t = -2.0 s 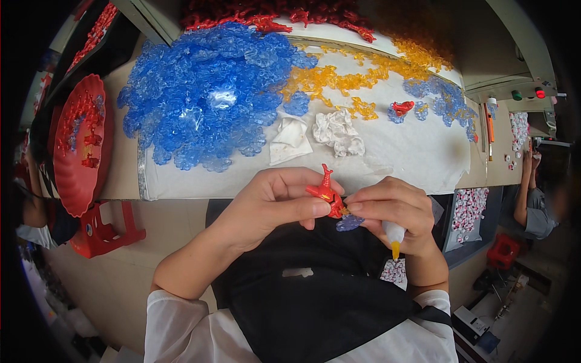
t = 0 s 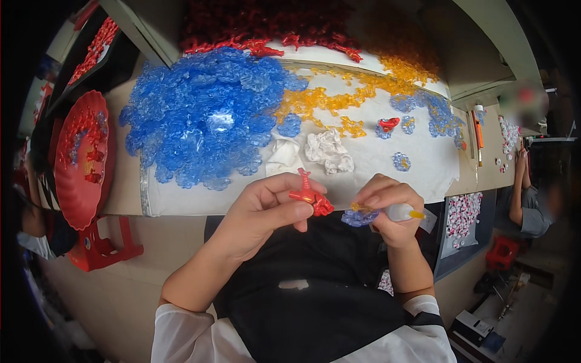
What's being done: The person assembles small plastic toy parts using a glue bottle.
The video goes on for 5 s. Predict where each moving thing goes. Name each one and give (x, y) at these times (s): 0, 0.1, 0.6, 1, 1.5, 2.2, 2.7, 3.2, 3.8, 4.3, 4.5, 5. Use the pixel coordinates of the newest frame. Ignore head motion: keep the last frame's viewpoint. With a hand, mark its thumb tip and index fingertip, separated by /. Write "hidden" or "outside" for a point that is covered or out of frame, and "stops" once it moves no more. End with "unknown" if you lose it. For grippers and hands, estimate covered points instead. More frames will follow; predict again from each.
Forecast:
white glue bottle with yellow nozzle: (399, 212) (393, 211) (390, 206) (393, 192) (383, 203) (387, 218) (384, 227) (384, 225) (378, 227) (375, 222) (371, 222) (370, 219)
red plastic toy figure: (312, 197) (309, 199) (309, 201) (313, 204) (319, 208) (320, 208) (317, 208) (322, 205) (320, 198) (316, 195) (311, 196) (310, 195)
translucent blue toy base with yellow piece: (359, 217) (354, 224) (357, 223) (378, 218) (354, 227) (348, 230) (342, 232) (343, 231) (338, 224) (335, 220) (331, 220) (329, 218)
left hand: (308, 208)/(319, 189) (306, 210)/(320, 192) (310, 213)/(322, 194) (315, 215)/(327, 196) (320, 220)/(333, 202) (323, 220)/(335, 205) (321, 220)/(330, 205) (326, 218)/(336, 206) (327, 211)/(332, 198) (325, 212)/(332, 192) (321, 215)/(328, 191) (320, 211)/(326, 190)
right hand: (356, 216)/(366, 205) (354, 226)/(361, 210) (364, 227)/(361, 207) (388, 214)/(376, 200) (363, 226)/(356, 210) (349, 232)/(353, 215) (345, 235)/(344, 219) (351, 229)/(343, 220) (347, 222)/(340, 212) (344, 220)/(338, 208) (340, 221)/(333, 208) (338, 220)/(332, 206)

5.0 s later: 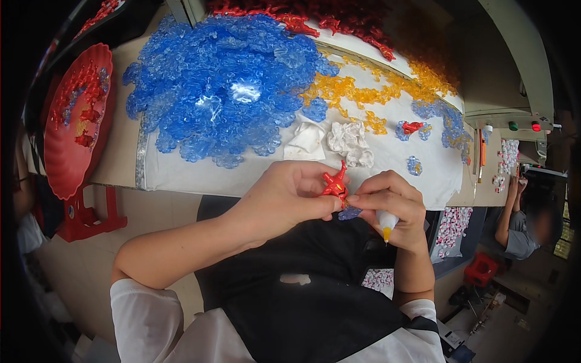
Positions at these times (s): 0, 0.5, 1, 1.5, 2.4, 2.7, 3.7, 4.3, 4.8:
white glue bottle with yellow nozzle: (388, 219) (396, 217) (395, 217) (387, 218) (376, 210) (402, 205) (400, 211) (414, 209) (425, 226)
red plastic toy figure: (336, 186) (345, 183) (344, 182) (339, 177) (342, 164) (110, 121) (78, 155) stops
translucent blue toy base with yellow piece: (350, 212) (359, 211) (358, 210) (352, 205) (345, 195) (132, 108) (89, 155) stops
red plastic toy figure: hidden hidden hidden hidden hidden hidden (411, 50) (405, 21) (328, 159)
left hand: (340, 204)/(345, 182) (351, 205)/(356, 184) (348, 204)/(354, 183) (340, 200)/(349, 173) (330, 191)/(339, 167) (114, 136)/(105, 111) (263, 68)/(286, 39) (400, 23)/(393, 15) (319, 172)/(314, 150)
right hand: (355, 215)/(353, 201) (362, 212)/(361, 197) (360, 211)/(361, 197) (358, 205)/(360, 192) (347, 196)/(353, 184) (379, 188)/(389, 184) (385, 211)/(411, 188) (403, 216)/(416, 191) (422, 248)/(436, 213)

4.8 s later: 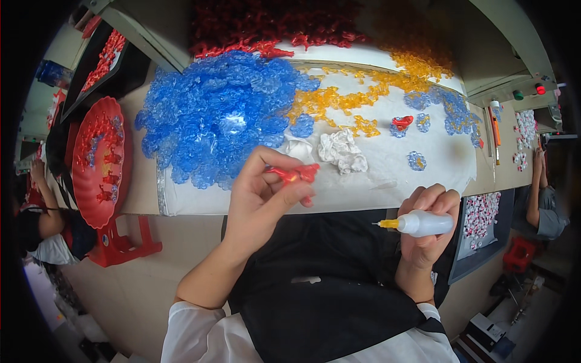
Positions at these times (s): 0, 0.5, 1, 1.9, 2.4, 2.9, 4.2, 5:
white glue bottle with yellow nozzle: (421, 223) (406, 252) (391, 258) (394, 257) (385, 253) (463, 159) (412, 215) (392, 224)
red plastic toy figure: (296, 174) (310, 191) (318, 198) (317, 198) (318, 199) (300, 166) (300, 192) (315, 208)
translucent blue toy base with yellow piece: (423, 123) (423, 123) (423, 123) (423, 123) (423, 123) (423, 123) (376, 210) (348, 222)
left hand: (303, 184)/(299, 165) (310, 207)/(307, 178) (318, 211)/(317, 187) (315, 214)/(316, 188) (314, 212)/(317, 190) (272, 182)/(273, 157) (305, 201)/(310, 181) (311, 222)/(317, 194)
right hand: (417, 247)/(434, 209) (378, 281)/(425, 246) (361, 283)/(400, 259) (366, 284)/(406, 256) (357, 272)/(396, 253) (446, 165)/(460, 150) (381, 214)/(388, 202) (348, 225)/(351, 205)

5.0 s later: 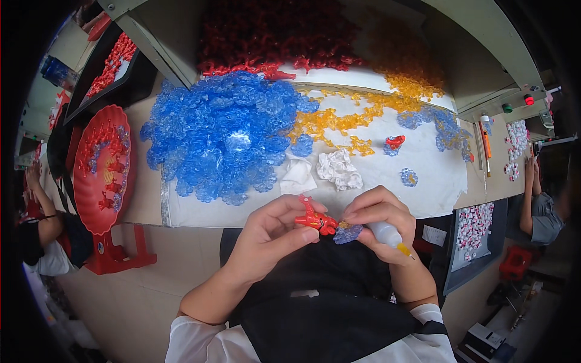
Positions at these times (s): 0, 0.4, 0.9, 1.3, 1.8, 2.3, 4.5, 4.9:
white glue bottle with yellow nozzle: (387, 235) (383, 235) (376, 249) (374, 250) (374, 256) (384, 251) (385, 237) (365, 239)
red plastic toy figure: (317, 221) (317, 220) (313, 219) (315, 216) (322, 217) (328, 214) (325, 211) (236, 207)
translucent blue toy base with yellow piece: (347, 233) (344, 229) (334, 239) (334, 237) (337, 242) (345, 237) (340, 233) (257, 215)
left hand: (312, 234)/(317, 209) (315, 234)/(319, 208) (313, 230)/(323, 212) (316, 224)/(324, 210) (321, 223)/(331, 211) (331, 232)/(338, 204) (332, 227)/(339, 204) (255, 217)/(254, 189)
right hand: (346, 237)/(349, 219) (346, 234)/(347, 217) (345, 240)/(337, 225) (347, 240)/(337, 226) (356, 235)/(341, 226) (356, 239)/(352, 226) (348, 228)/(349, 218) (336, 216)/(338, 208)

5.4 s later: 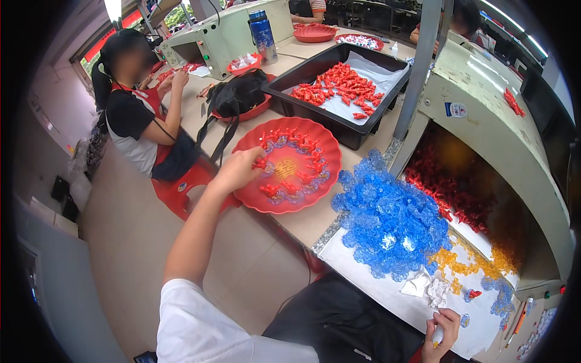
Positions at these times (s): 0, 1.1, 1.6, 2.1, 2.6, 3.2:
white glue bottle with yellow nozzle: (438, 336) (436, 347) (461, 356) (461, 355) (457, 349) (456, 342)
red plastic toy figure: (260, 163) hidden (265, 139) stops
translucent blue toy base with yellow piece: (269, 169) hidden (273, 147) stops
red plastic toy figure: hidden hidden (481, 226) (485, 217) (484, 217) (454, 255)
left hand: (259, 167)/(262, 154) (290, 154)/(303, 132) (471, 232)/(478, 223) (480, 220)/(483, 215) (478, 219)/(483, 212) (449, 261)/(459, 244)
right hand: (430, 322)/(437, 316) (427, 335)/(436, 329) (451, 346)/(467, 337) (454, 346)/(462, 339) (451, 342)/(462, 334) (449, 342)/(461, 331)

